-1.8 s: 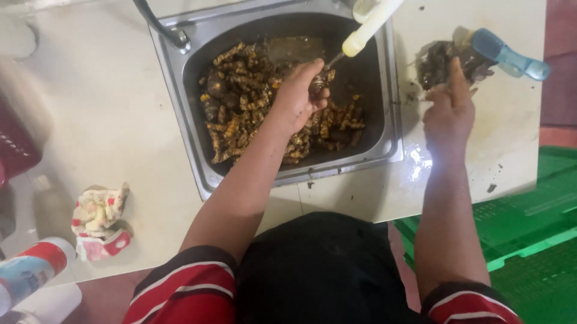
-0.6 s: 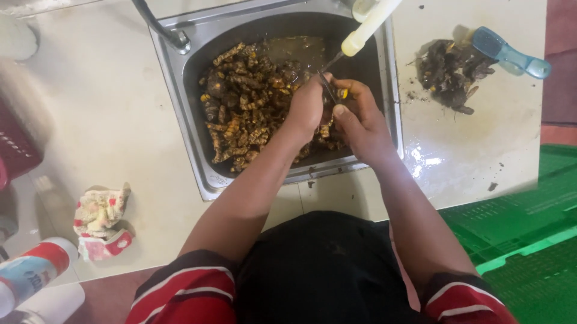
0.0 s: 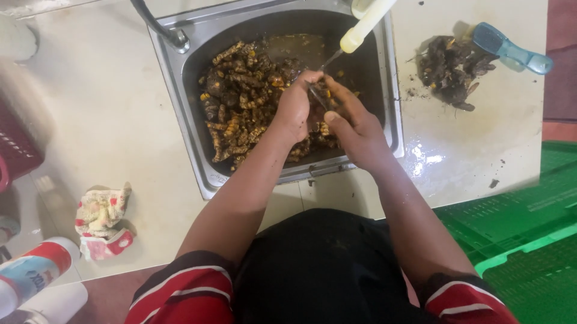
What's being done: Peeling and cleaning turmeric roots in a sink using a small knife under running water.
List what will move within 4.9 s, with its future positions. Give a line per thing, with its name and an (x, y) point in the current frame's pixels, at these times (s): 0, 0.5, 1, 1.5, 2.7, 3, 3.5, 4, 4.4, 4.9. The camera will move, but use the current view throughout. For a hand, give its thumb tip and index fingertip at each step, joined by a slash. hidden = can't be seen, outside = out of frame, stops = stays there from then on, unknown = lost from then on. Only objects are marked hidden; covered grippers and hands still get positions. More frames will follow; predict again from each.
turmeric root piece: (318, 92) (319, 96) (313, 92) (319, 94) (327, 68) (329, 74) (329, 82) (332, 94) (328, 66) (334, 77)
small dark knife: (320, 99) (322, 98) (320, 99) (318, 101) hidden hidden (328, 90) (340, 89) (451, 79) (329, 89)
left hand: (319, 75)/(330, 83) (322, 76)/(328, 83) (312, 63)/(323, 80) (319, 74)/(325, 81) (320, 42)/(338, 57) (325, 57)/(336, 63) (328, 60)/(333, 72) (334, 76)/(341, 84) (326, 55)/(341, 51) (329, 54)/(341, 61)
right hand: (331, 113)/(328, 81) (334, 109)/(327, 87) (345, 111)/(355, 76) (330, 118)/(328, 89) (395, 92)/(409, 56) (347, 87)/(346, 58) (338, 107)/(342, 72) (347, 101)/(344, 85) (449, 85)/(456, 66) (341, 105)/(350, 67)

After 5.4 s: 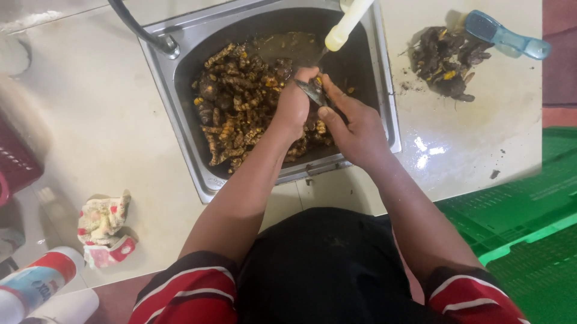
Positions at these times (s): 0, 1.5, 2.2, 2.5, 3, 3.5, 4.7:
turmeric root piece: (316, 85) (316, 91) (318, 70) (319, 74) (318, 76) (316, 86) (323, 85)
small dark knife: (312, 94) (317, 100) (315, 95) (314, 93) (313, 89) (319, 92) (330, 96)
left hand: (313, 68)/(321, 80) (321, 73)/(328, 86) (314, 47)/(328, 59) (314, 47)/(332, 71) (314, 54)/(325, 70) (317, 66)/(324, 84) (326, 65)/(327, 89)
right hand: (325, 109)/(324, 81) (332, 116)/(325, 86) (448, 78)/(459, 43) (376, 93)/(385, 62) (324, 105)/(329, 70) (332, 111)/(329, 80) (321, 102)/(346, 96)

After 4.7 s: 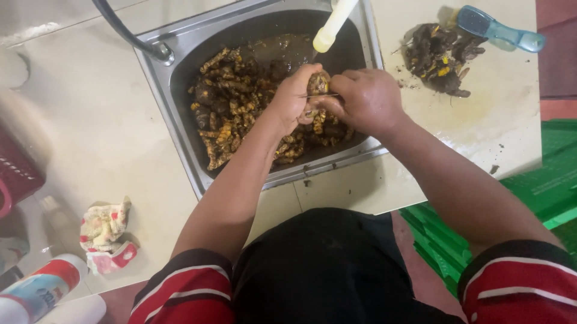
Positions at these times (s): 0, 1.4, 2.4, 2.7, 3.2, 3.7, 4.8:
turmeric root piece: (317, 85) (318, 91) (316, 93) (319, 88) (323, 89) (314, 67) (322, 84)
small dark knife: (325, 95) (318, 103) (316, 105) (325, 95) (332, 89) hidden (327, 91)
left hand: (319, 65)/(321, 89) (322, 74)/(317, 86) (324, 71)/(320, 93) (326, 73)/(318, 91) (326, 64)/(323, 88) (313, 43)/(325, 59) (325, 62)/(330, 78)
right hand: (315, 102)/(340, 95) (318, 109)/(338, 99) (318, 112)/(337, 103) (317, 108)/(336, 94) (320, 106)/(341, 91) (437, 50)/(426, 72) (317, 98)/(342, 91)

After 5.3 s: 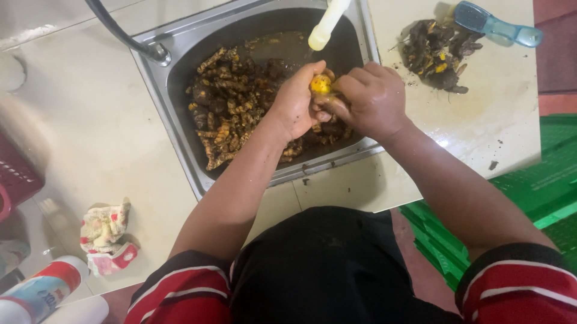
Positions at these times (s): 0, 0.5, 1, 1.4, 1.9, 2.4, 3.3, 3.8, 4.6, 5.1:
turmeric root piece: (321, 85) (318, 83) (322, 73) (314, 73) (317, 75) (323, 88) (319, 81) (331, 85) (316, 71) (317, 77)
small dark knife: (332, 94) (330, 78) (437, 31) (386, 55) (320, 88) (326, 79) (320, 91) stops
left hand: (325, 64)/(328, 80) (320, 63)/(326, 70) (314, 59)/(328, 64) (303, 48)/(329, 68) (309, 53)/(324, 56) (322, 67)/(324, 70) (309, 67)/(323, 75) (334, 66)/(340, 72) (311, 55)/(323, 66) (313, 63)/(323, 70)
right hand: (313, 105)/(345, 95) (311, 95)/(335, 83) (424, 44)/(424, 44) (369, 70)/(362, 52) (327, 101)/(325, 68) (334, 88)/(333, 72) (329, 106)/(327, 79) (357, 87)/(360, 73) (329, 100)/(329, 71) (326, 102)/(328, 73)

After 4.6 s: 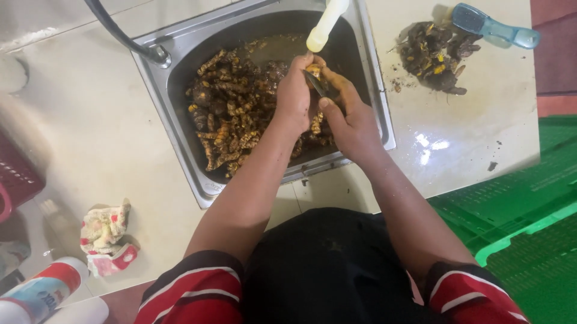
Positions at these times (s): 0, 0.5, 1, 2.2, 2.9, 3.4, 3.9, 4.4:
turmeric root piece: (314, 72) (315, 77) (322, 88) (322, 82) (313, 73) (317, 81) (323, 87) (315, 76)
left hand: (309, 56)/(321, 66) (311, 64)/(321, 70) (315, 72)/(328, 82) (320, 67)/(333, 77) (307, 52)/(328, 61) (308, 59)/(328, 74) (316, 60)/(337, 71) (308, 56)/(327, 67)
right hand: (327, 100)/(326, 72) (323, 102)/(326, 73) (331, 92)/(332, 82) (325, 100)/(326, 87) (375, 88)/(381, 55) (326, 104)/(327, 82) (335, 92)/(335, 81) (356, 97)/(356, 65)

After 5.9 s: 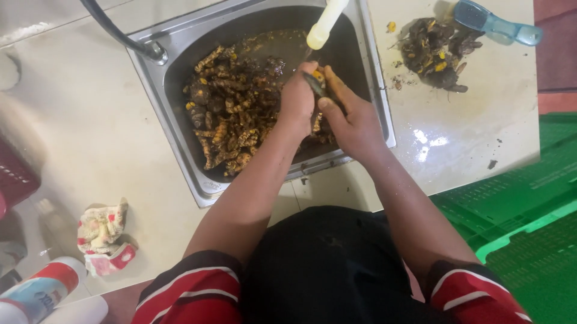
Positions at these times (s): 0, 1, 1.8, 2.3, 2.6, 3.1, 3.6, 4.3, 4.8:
turmeric root piece: (317, 77) (315, 101) (326, 94) (308, 68) (319, 69) (316, 78) (311, 76) (316, 77) (319, 92)
small dark knife: (315, 86) (333, 111) (335, 93) (413, 134) (317, 81) (317, 88) (411, 131) (314, 87) (321, 80)
left hand: (314, 63)/(320, 77) (323, 81)/(330, 97) (318, 71)/(330, 77) (300, 43)/(317, 60) (309, 53)/(323, 62) (312, 61)/(319, 73) (307, 62)/(324, 59) (314, 65)/(325, 70) (315, 73)/(326, 82)
right hand: (323, 102)/(328, 68) (336, 119)/(329, 98) (337, 101)/(333, 89) (409, 71)/(425, 39) (327, 97)/(334, 61) (325, 103)/(324, 72) (408, 81)/(426, 35) (325, 105)/(323, 75) (325, 93)/(323, 75)

